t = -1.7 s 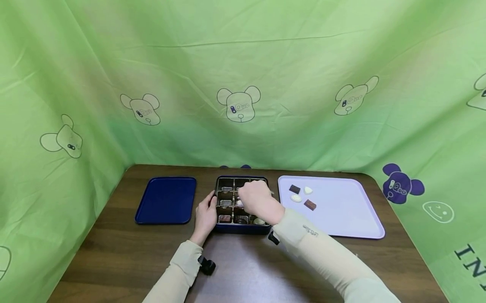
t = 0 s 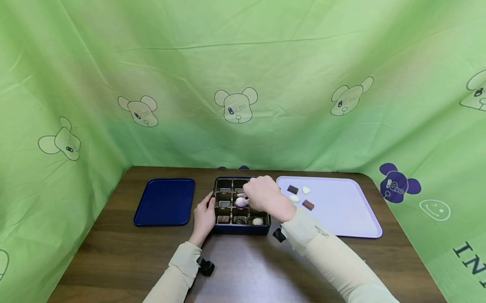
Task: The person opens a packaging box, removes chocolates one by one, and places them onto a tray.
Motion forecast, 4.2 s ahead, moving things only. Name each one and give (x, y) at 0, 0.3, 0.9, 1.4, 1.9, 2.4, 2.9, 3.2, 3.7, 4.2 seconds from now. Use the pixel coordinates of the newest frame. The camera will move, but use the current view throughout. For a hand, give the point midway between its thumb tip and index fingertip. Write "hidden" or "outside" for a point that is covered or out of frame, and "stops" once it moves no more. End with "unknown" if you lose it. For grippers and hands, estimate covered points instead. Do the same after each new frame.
small pink tongs: (244, 200) (245, 198) (260, 189) (282, 186) (303, 188) (317, 194) (325, 200) (325, 201) (322, 193) (285, 185)
oval white chocolate: (241, 201) (241, 197) (255, 191) (274, 186) (294, 188) (310, 193) (318, 200) stops
right hand: (265, 198) (266, 197) (282, 191) (302, 190) (323, 192) (337, 198) (341, 203) (341, 204) (339, 197) (307, 190)

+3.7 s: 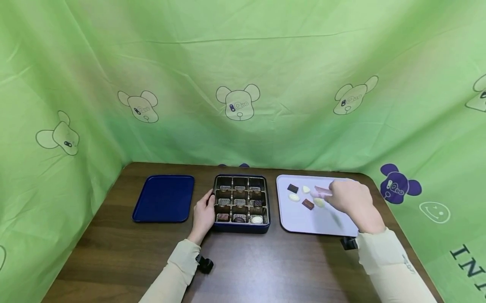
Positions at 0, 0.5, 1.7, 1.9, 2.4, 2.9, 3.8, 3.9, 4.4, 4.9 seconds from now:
small pink tongs: (323, 193) (286, 184) (258, 200) (258, 201) (257, 201) (256, 201) (259, 194) (259, 193) (274, 186) (290, 182)
square dark chocolate: (257, 203) (257, 203) (257, 203) (257, 203) (255, 200) (255, 201) (255, 194) (255, 193) (269, 185) (283, 181)
right hand: (340, 197) (307, 190) (280, 198) (278, 198) (273, 201) (274, 201) (283, 193) (284, 192) (297, 188) (310, 186)

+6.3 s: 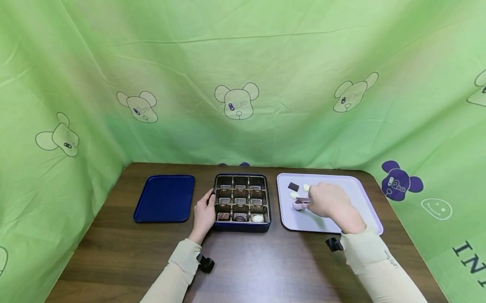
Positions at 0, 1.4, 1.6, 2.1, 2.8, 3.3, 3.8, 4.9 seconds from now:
small pink tongs: (302, 203) (261, 188) (245, 194) (230, 208) (224, 215) (222, 217) hidden (228, 208)
right hand: (324, 205) (281, 192) (267, 198) (252, 210) (246, 212) (240, 213) (239, 213) (252, 207)

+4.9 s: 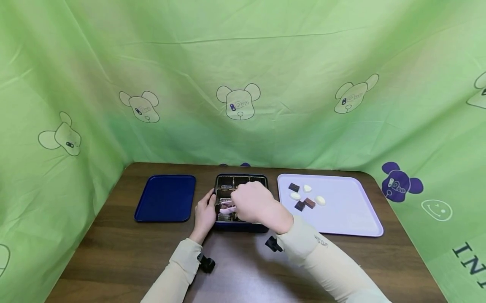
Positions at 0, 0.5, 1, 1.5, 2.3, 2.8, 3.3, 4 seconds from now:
small pink tongs: (229, 208) (246, 198) (273, 186) (296, 186) (294, 202) (295, 200) (282, 185) (244, 211)
rectangular brown chocolate: (225, 207) (241, 197) (269, 185) (290, 183) (291, 201) stops
right hand: (252, 207) (270, 200) (297, 189) (317, 191) (316, 205) (315, 202) (301, 190) (265, 212)

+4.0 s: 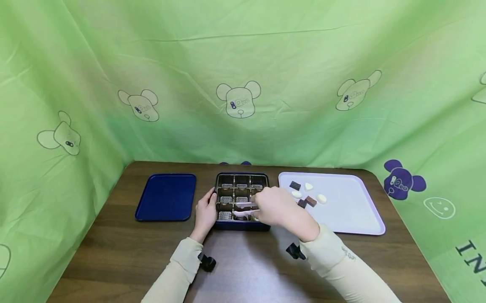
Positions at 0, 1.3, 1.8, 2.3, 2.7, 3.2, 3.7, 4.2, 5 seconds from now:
small pink tongs: (245, 210) (240, 215) (241, 215) (244, 213) (246, 208) (260, 196) (282, 188) (308, 186) (333, 186)
round dark chocolate: (241, 218) (240, 215) (240, 215) (241, 213) (242, 207) (255, 195) (275, 187) (302, 184) (328, 185)
right hand: (266, 211) (261, 213) (263, 215) (268, 212) (272, 209) (285, 199) (304, 194) (330, 191) (354, 189)

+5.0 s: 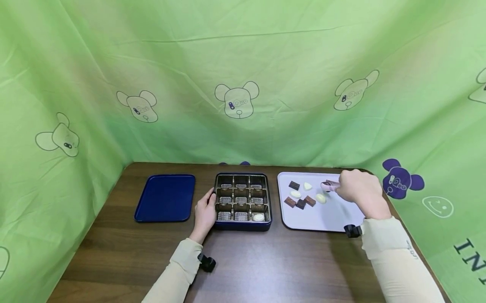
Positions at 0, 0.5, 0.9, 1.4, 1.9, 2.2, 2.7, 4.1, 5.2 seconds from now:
small pink tongs: (332, 186) (327, 190) (326, 190) (311, 177) (284, 190) (273, 203) (265, 213) (261, 214) (282, 191)
oval white chocolate: (258, 217) (258, 217) (258, 217) (258, 217) (258, 217) (258, 217) (258, 217) (257, 215) (274, 192)
right hand: (353, 189) (347, 193) (346, 193) (335, 185) (303, 194) (291, 204) (290, 212) (284, 213) (305, 197)

